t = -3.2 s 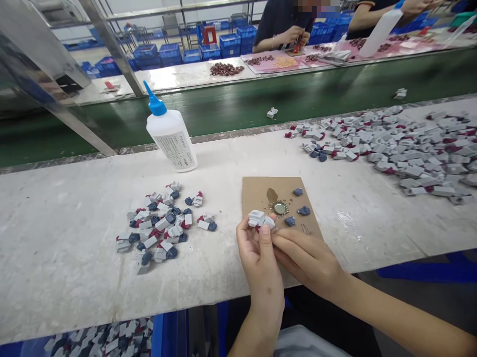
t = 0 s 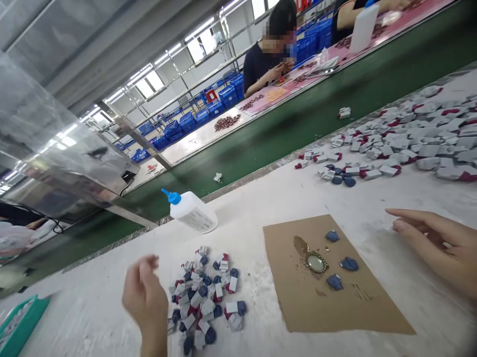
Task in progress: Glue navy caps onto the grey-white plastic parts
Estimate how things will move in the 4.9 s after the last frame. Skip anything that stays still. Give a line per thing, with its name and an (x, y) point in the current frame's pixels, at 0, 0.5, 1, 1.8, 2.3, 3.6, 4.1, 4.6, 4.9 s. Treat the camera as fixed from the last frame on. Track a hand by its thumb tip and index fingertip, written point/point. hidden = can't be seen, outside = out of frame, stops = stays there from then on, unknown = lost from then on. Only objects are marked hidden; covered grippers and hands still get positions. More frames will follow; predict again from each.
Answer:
grey-white plastic part: (218, 178) (218, 168) (149, 237) outside hidden hidden hidden hidden hidden
grey-white plastic part: (344, 112) (344, 112) (344, 112) (344, 112) (344, 112) (344, 112) (262, 145) (282, 302) (263, 332)
left hand: (149, 259)/(159, 250) (217, 177)/(215, 171) (160, 233)/(154, 229) outside/(247, 350) outside (238, 217)/(239, 196) (264, 150)/(259, 147) (264, 279)/(268, 270) (270, 328)/(260, 312)

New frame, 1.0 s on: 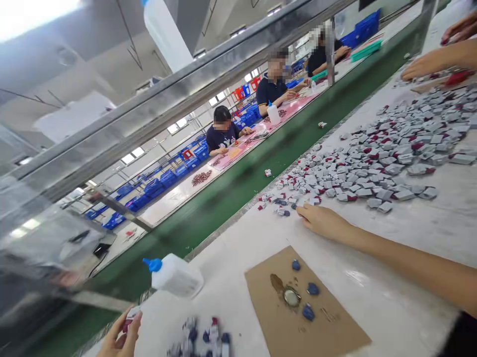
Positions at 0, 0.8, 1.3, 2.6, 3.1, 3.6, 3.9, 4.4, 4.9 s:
grey-white plastic part: (133, 314) outside outside hidden hidden hidden hidden hidden hidden
grey-white plastic part: (268, 173) (268, 173) (268, 173) (268, 173) (228, 198) (252, 342) outside outside outside
navy cap: hidden hidden hidden hidden hidden hidden (291, 297) (287, 321) outside
left hand: (142, 311)/(135, 309) outside outside (218, 269)/(214, 248) (233, 200)/(229, 197) (245, 329)/(251, 320) outside outside outside

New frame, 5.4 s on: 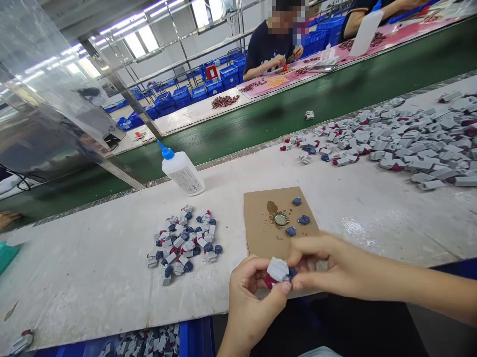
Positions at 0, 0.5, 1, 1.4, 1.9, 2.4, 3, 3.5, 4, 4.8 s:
grey-white plastic part: (309, 115) (309, 115) (309, 115) (284, 117) (257, 144) (233, 234) (227, 231) (240, 239) (238, 241) (250, 249)
navy cap: hidden hidden hidden hidden hidden hidden hidden (284, 211) (277, 215) (259, 236)
left hand: (290, 278)/(287, 276) (206, 240)/(205, 231) (249, 177)/(254, 160) (285, 120)/(283, 115) (257, 154)/(251, 148) (233, 227)/(223, 222) (230, 232)/(223, 223) (243, 242)/(236, 233) (241, 244)/(239, 239) (260, 251)/(253, 246)
right hand: (287, 281)/(293, 280) (324, 207)/(315, 199) (332, 147)/(333, 144) (309, 164)/(308, 157) (323, 145)/(317, 146) (297, 148)/(301, 143) (287, 149)/(282, 149) (287, 212)/(276, 214) (282, 215)/(280, 218) (260, 239)/(259, 237)

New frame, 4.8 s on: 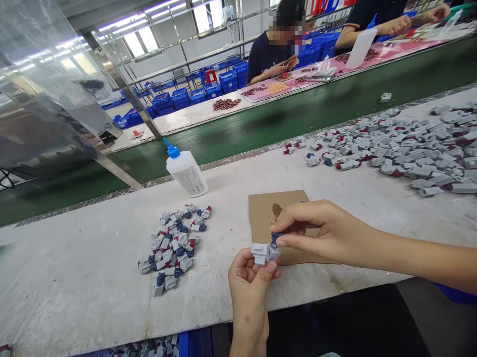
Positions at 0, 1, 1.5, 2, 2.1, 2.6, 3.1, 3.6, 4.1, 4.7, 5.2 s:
grey-white plastic part: (264, 253) (279, 253) (228, 251) hidden hidden hidden hidden hidden hidden hidden hidden
navy cap: (275, 239) (292, 248) (231, 252) hidden hidden hidden hidden hidden hidden hidden hidden
grey-white plastic part: (312, 161) (312, 161) (315, 159) (316, 158) (312, 163) (281, 208) (264, 233) (259, 242) (262, 247) (259, 256) (266, 257)
navy cap: hidden hidden hidden hidden hidden (327, 144) (309, 177) (291, 211) (287, 222) (292, 237) (300, 248)
left hand: (276, 256)/(266, 250) (291, 259)/(277, 259) (230, 254)/(222, 240) (242, 230)/(226, 212) (256, 220)/(239, 205) (295, 203)/(288, 203) (265, 226)/(260, 222) (257, 244)/(252, 239) (262, 248)/(257, 245) (259, 259)/(253, 251) (275, 261)/(253, 248)
right hand: (278, 243)/(274, 240) (286, 172)/(273, 196) (316, 152)/(304, 159) (319, 161)/(317, 156) (312, 161)/(309, 159) (316, 173)/(307, 160) (302, 159)/(302, 160) (295, 214)/(283, 210) (292, 220)/(282, 220) (295, 244)/(283, 234) (304, 258)/(288, 246)

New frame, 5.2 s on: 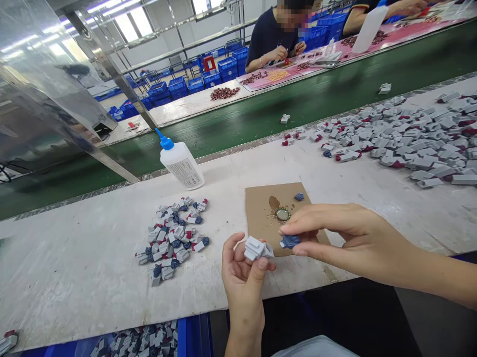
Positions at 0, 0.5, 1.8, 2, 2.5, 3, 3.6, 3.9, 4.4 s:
grey-white plastic part: (285, 118) (285, 118) (285, 118) (285, 118) (281, 97) (271, 224) (235, 240) (214, 250) (239, 267)
navy cap: hidden hidden hidden hidden hidden hidden hidden (282, 207) (276, 218)
left hand: (267, 252)/(246, 239) (276, 259)/(258, 249) (218, 208)/(210, 191) (249, 144)/(240, 128) (248, 129)/(244, 130) (238, 210)/(236, 223) (230, 218)/(234, 227) (238, 220)/(238, 216) (259, 251)/(253, 242)
right hand: (295, 250)/(279, 238) (294, 260)/(291, 251) (306, 138)/(307, 136) (288, 136)/(290, 129) (289, 141)/(288, 139) (320, 159)/(323, 152) (307, 171)/(309, 167) (288, 206)/(280, 209) (280, 222)/(271, 218)

